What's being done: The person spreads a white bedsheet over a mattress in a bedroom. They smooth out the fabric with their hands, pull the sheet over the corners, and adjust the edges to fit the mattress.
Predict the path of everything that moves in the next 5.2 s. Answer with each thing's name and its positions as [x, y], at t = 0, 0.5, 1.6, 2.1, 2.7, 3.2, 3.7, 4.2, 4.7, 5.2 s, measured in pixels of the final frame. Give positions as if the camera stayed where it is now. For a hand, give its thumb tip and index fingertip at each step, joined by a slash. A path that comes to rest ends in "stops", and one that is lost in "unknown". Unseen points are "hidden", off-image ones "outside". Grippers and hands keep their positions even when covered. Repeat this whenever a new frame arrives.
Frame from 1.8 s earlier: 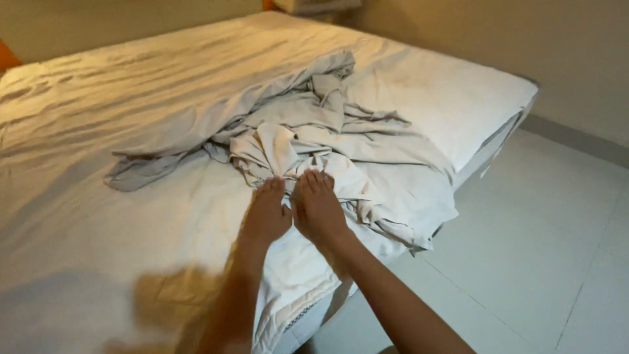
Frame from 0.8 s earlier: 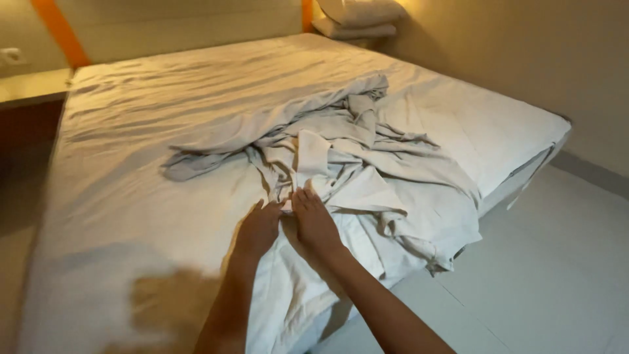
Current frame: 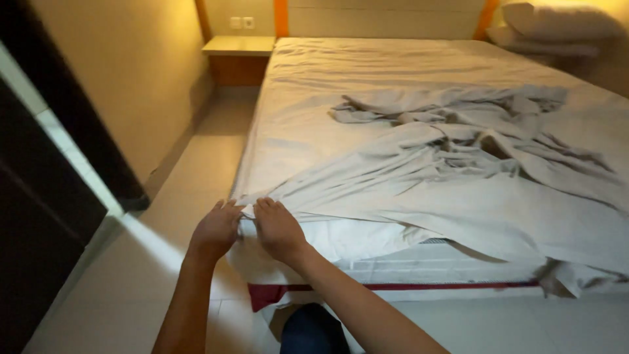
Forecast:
white crumpled bedsheet: [457, 172] [461, 172] [462, 172] [464, 176] [462, 187] [457, 186] [443, 192] [450, 182] [457, 181] [444, 179]
left hand: [238, 217]/[243, 212] [271, 225]/[283, 194] [371, 233]/[371, 218] [381, 264]/[377, 245] [374, 239]/[366, 212] [369, 244]/[369, 224] [368, 282]/[369, 257] [362, 216]/[355, 191] [347, 187]/[335, 175] [341, 188]/[329, 174]
right hand: [258, 223]/[256, 208] [285, 234]/[282, 199] [375, 233]/[374, 212] [383, 266]/[379, 238] [383, 243]/[376, 209] [378, 238]/[371, 219] [376, 273]/[369, 249] [370, 207]/[369, 182] [350, 181]/[346, 165] [349, 182]/[342, 167]

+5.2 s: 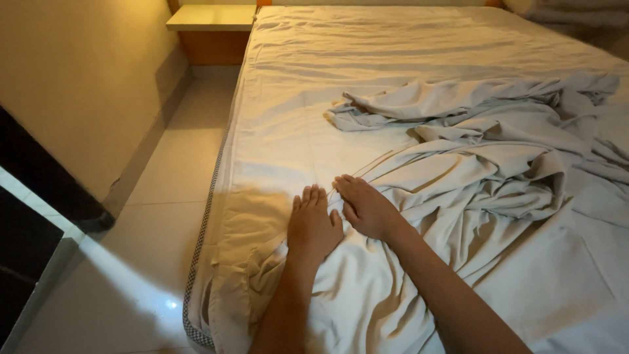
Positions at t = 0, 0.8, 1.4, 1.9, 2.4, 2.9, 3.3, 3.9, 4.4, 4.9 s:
white crumpled bedsheet: [472, 202] [453, 200] [404, 175] [405, 178] [440, 190] [458, 216] [471, 215] [468, 216] [430, 221] [443, 234]
left hand: [336, 210]/[320, 189] [304, 198]/[305, 179] [250, 165]/[244, 153] [242, 172]/[237, 158] [246, 170]/[245, 158] [270, 240]/[255, 217] [274, 249]/[258, 224] [274, 252]/[260, 230] [282, 254]/[267, 232] [267, 260]/[257, 237]
right hand: [347, 202]/[337, 182] [314, 179]/[308, 170] [259, 154]/[256, 149] [259, 155]/[250, 146] [287, 202]/[277, 183] [321, 261]/[319, 237] [325, 266]/[320, 239] [326, 280]/[326, 241] [336, 285]/[337, 246] [312, 275]/[322, 247]

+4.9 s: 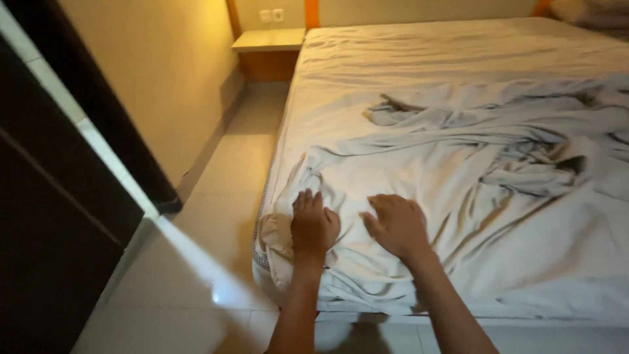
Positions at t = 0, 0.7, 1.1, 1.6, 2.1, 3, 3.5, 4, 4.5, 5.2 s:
white crumpled bedsheet: [472, 187] [460, 193] [471, 185] [455, 183] [442, 185] [373, 182] [396, 201] [446, 203] [486, 214] [528, 232]
left hand: [327, 210]/[319, 194] [328, 219]/[313, 199] [321, 233]/[310, 208] [320, 216]/[310, 193] [289, 217]/[275, 208] [200, 264]/[195, 255] [233, 248]/[218, 244] [301, 235]/[284, 221] [347, 263]/[329, 239] [373, 307]/[365, 277]
right hand: [364, 217]/[371, 200] [335, 225]/[342, 206] [324, 248]/[337, 216] [331, 202]/[333, 181] [303, 198]/[295, 177] [213, 223]/[209, 218] [253, 245]/[236, 213] [312, 222]/[303, 210] [359, 254]/[351, 237] [397, 312]/[387, 281]

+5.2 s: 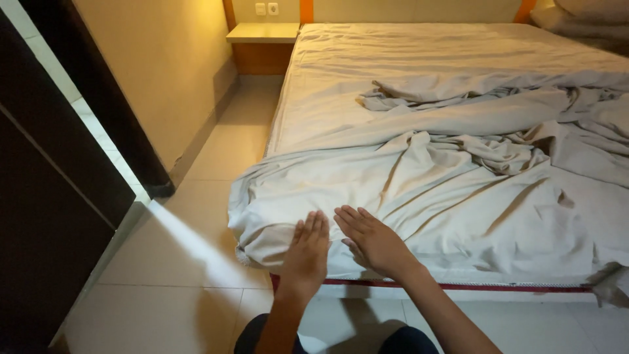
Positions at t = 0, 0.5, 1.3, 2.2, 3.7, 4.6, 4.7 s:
white crumpled bedsheet: [452, 172] [451, 178] [414, 163] [379, 153] [353, 147] [431, 144] [440, 149]
left hand: [328, 242]/[323, 218] [387, 269]/[388, 242] [312, 202]/[300, 183] [258, 165]/[251, 159] [260, 151]/[254, 152] [390, 180]/[378, 162] [397, 183]/[387, 167]
right hand: [344, 241]/[337, 215] [409, 262]/[393, 233] [332, 202]/[334, 175] [281, 152]/[278, 143] [265, 139]/[257, 132] [404, 166]/[406, 158] [416, 169]/[415, 160]

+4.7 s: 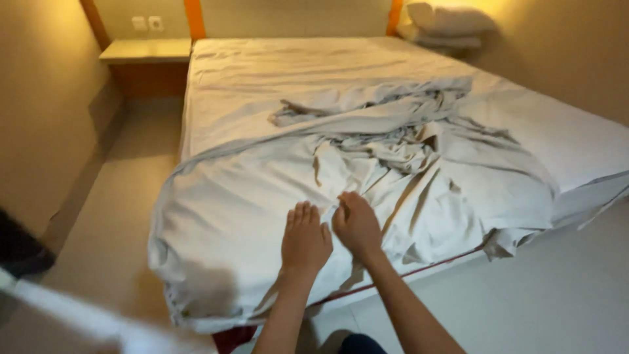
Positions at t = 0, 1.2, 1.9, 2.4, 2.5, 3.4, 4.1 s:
white crumpled bedsheet: [359, 177] [367, 167] [356, 135] stops
left hand: [327, 222]/[313, 204] [332, 210]/[316, 192] outside outside outside outside outside
right hand: [343, 204]/[340, 195] [343, 189]/[342, 183] outside outside outside outside outside

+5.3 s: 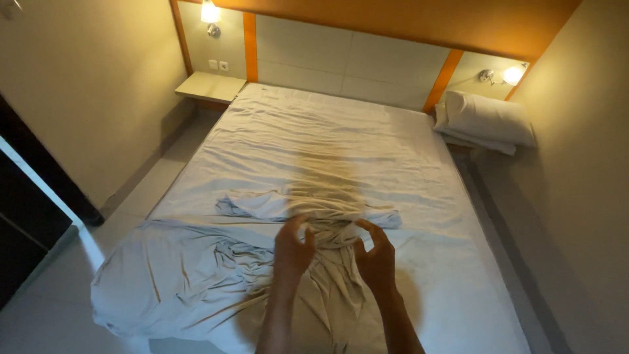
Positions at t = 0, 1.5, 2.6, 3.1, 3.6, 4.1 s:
white crumpled bedsheet: [251, 267] [251, 267] [255, 280] [264, 285] [264, 283] [269, 279]
left hand: [308, 230]/[305, 215] [291, 251]/[283, 242] [286, 288]/[272, 273] [295, 295]/[284, 282] [311, 299]/[301, 289] [333, 311]/[325, 301]
right hand: [358, 240]/[359, 223] [336, 229]/[330, 214] [294, 284]/[278, 270] [297, 290]/[286, 280] [312, 292]/[301, 285] [335, 303]/[324, 295]

